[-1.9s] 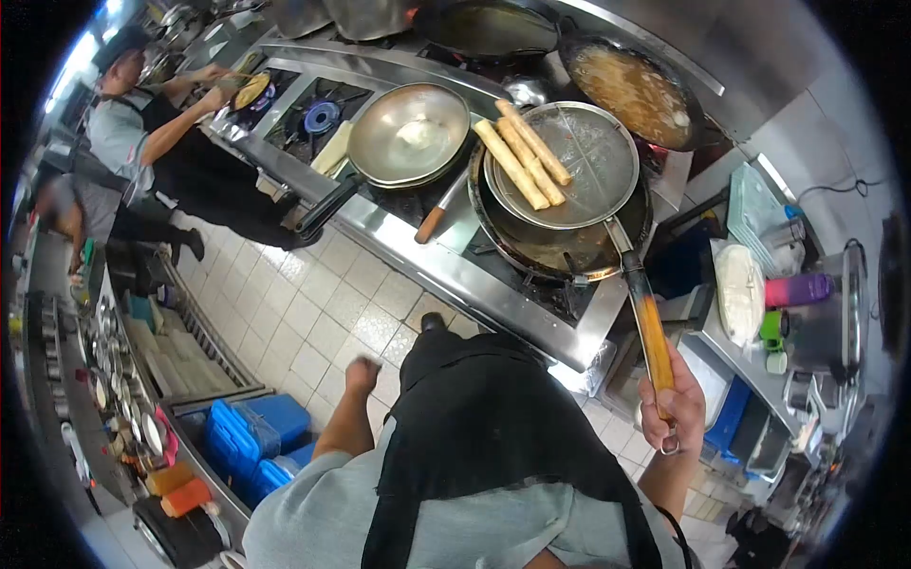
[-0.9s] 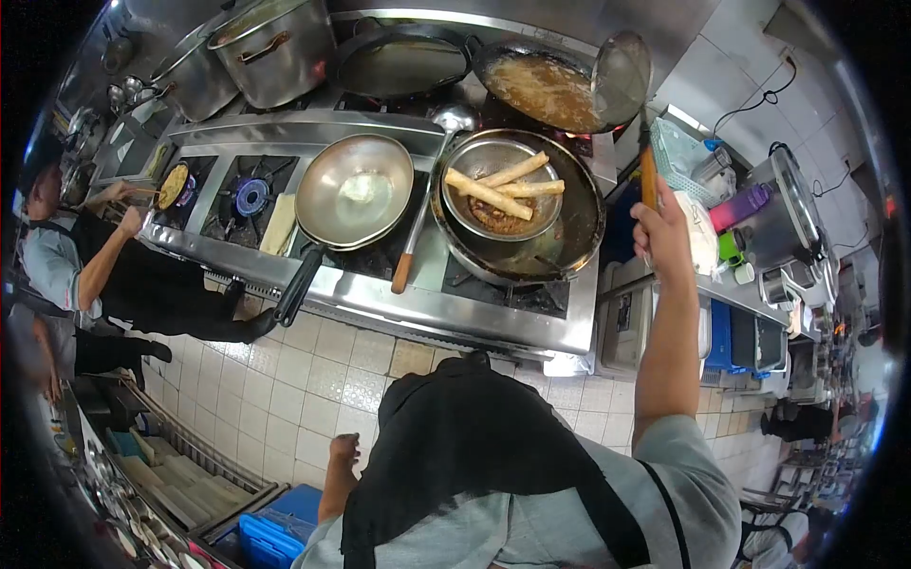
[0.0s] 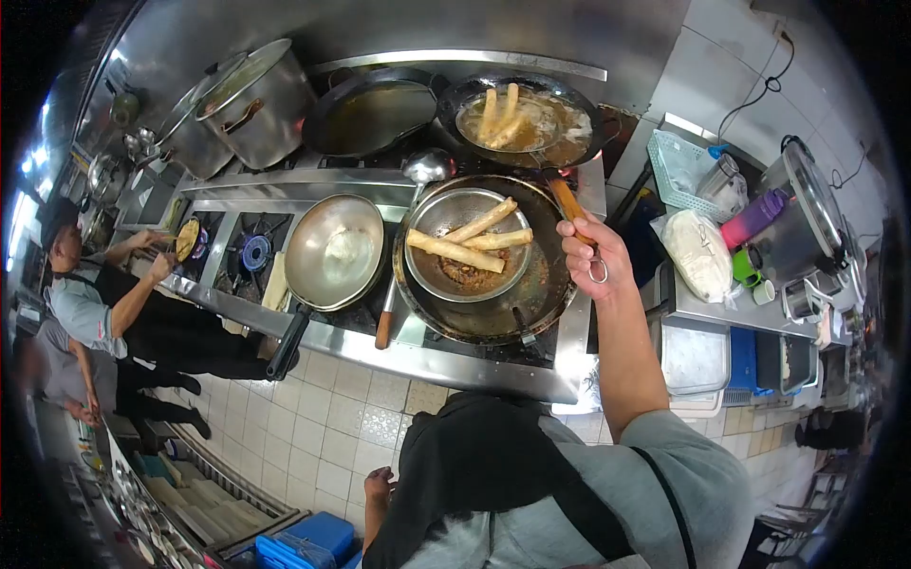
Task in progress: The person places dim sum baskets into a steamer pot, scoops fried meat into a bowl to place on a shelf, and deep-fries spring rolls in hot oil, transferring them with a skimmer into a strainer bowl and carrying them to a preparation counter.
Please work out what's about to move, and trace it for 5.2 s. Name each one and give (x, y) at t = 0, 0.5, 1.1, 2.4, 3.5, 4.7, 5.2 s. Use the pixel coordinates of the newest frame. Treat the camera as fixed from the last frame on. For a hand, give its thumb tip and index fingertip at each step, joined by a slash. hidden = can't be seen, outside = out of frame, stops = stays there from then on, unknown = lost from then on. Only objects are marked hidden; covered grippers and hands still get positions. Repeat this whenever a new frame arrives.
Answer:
mesh skimmer with wooden handle: (541, 159) (553, 159) (523, 150) hidden hidden hidden hidden
left hand: (390, 468)/(389, 467) (376, 465)/(373, 458) (397, 425)/(399, 419) (730, 439)/(730, 434) (758, 507)/(757, 503) (756, 489)/(751, 495) (751, 505)/(745, 509)
right hand: (582, 222)/(571, 206) (585, 210)/(582, 206) (540, 538)/(538, 539) (614, 563)/(610, 563) (669, 560)/(664, 559) (700, 549)/(698, 548) (687, 528)/(683, 531)

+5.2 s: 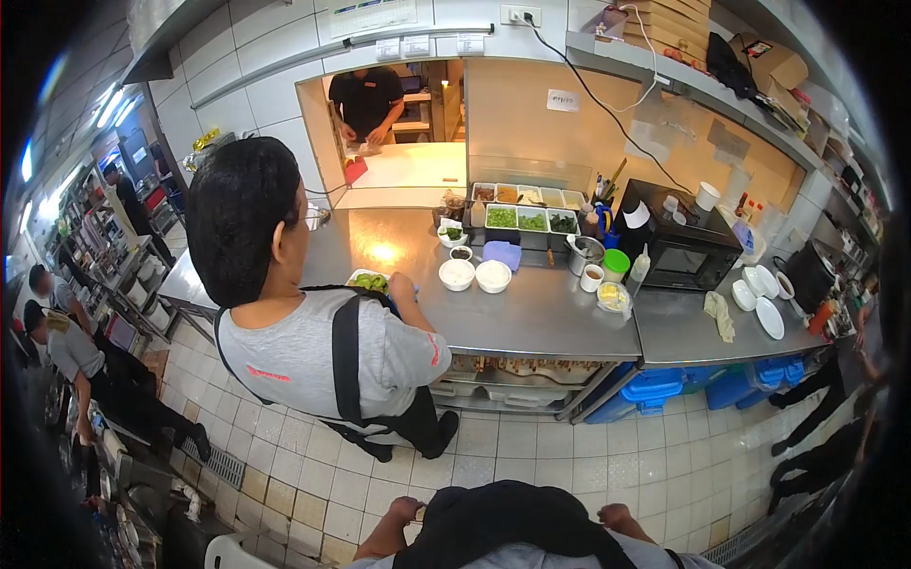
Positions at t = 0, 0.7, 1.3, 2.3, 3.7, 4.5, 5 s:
left hand: (417, 512)/(424, 506) (422, 519)/(428, 511) (430, 514)/(433, 509) (430, 519)/(432, 515) (617, 409)/(619, 394) (688, 386)/(690, 360) (717, 412)/(722, 384)
right hand: (600, 526)/(601, 520) (606, 518)/(605, 512) (605, 519)/(606, 514) (611, 514)/(610, 515) (632, 554)/(628, 553) outside (662, 566)/(659, 567)

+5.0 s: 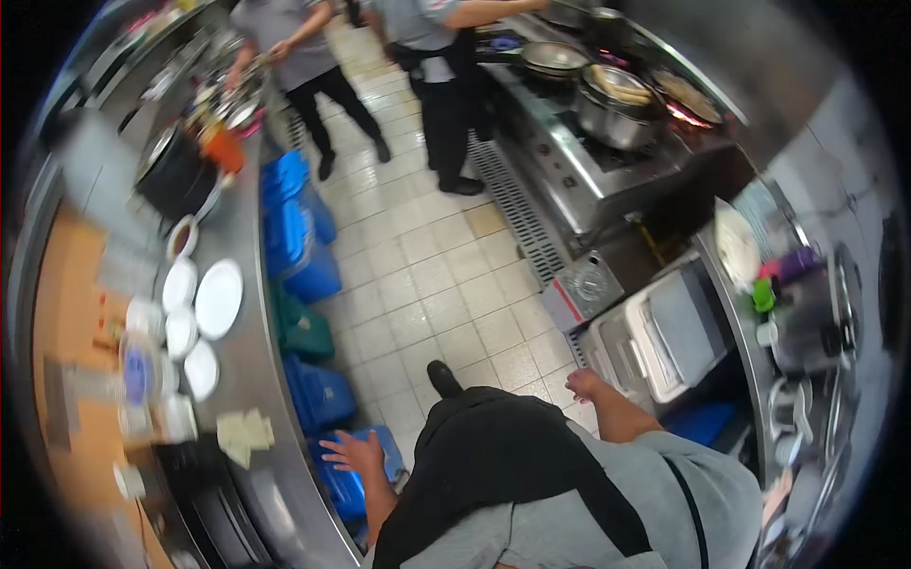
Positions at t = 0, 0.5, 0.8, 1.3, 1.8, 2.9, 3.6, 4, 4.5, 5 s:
mesh skimmer with wooden handle: hidden (677, 102) (677, 102) (677, 102) (677, 102) (722, 110) (704, 103) (708, 102) (681, 106) (661, 123)
left hand: (369, 434)/(330, 434) (391, 302)/(380, 301) (420, 310)/(413, 310) (424, 288)/(422, 285) (438, 189)/(430, 193) (468, 206)/(462, 210) (477, 202)/(469, 208) (473, 202)/(467, 206) (475, 207)/(468, 209) (467, 218)/(457, 221)
right hand: (570, 388)/(569, 386) (575, 378)/(576, 382) (596, 360)/(598, 366) (630, 183)/(628, 185) (672, 94)/(663, 96) (702, 125)/(714, 126) (696, 113)/(698, 113) (699, 123)/(704, 125) (693, 148)/(701, 141) (680, 153)/(684, 145)

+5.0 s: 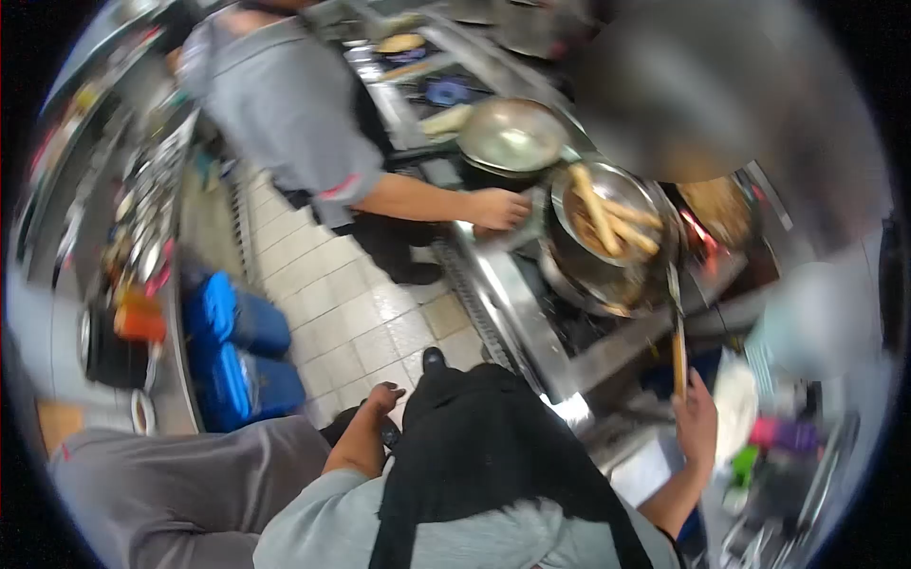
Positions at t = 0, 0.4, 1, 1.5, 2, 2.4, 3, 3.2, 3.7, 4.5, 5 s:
bunch of three fried spring rolls: (609, 216) (609, 216) (609, 216) (609, 216) (600, 208) (588, 199) (354, 253) (265, 287) (195, 246) (168, 155) (190, 118)
left hand: (403, 392)/(394, 387) (396, 404)/(388, 403) (335, 412)/(336, 413) (364, 399)/(362, 398) (380, 430)/(378, 429) (380, 414)/(375, 412) (318, 336)/(315, 321) (243, 301)/(247, 290) (182, 238)/(188, 234) (163, 146)/(163, 147) (188, 108)/(188, 111)
right hand: (679, 399)/(694, 369) (613, 271)/(620, 239) (607, 192)/(607, 192) (608, 225)/(620, 194) (618, 234)/(627, 220) (579, 212)/(597, 189) (334, 273)/(333, 248) (247, 299)/(255, 279) (191, 231)/(190, 224) (166, 155)/(169, 149) (188, 113)/(191, 113)

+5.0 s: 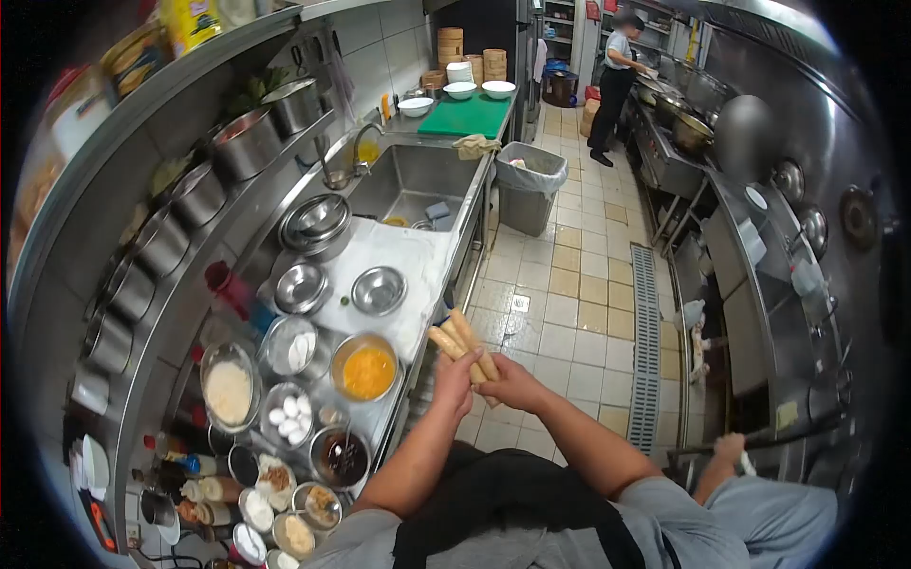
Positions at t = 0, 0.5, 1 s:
bunch of three fried spring rolls: (464, 354) (530, 207) (551, 147)
left hand: (479, 351)/(470, 339) (538, 203)/(532, 199) (558, 147)/(553, 148)
right hand: (477, 388)/(479, 365) (532, 215)/(531, 215) (558, 152)/(557, 145)

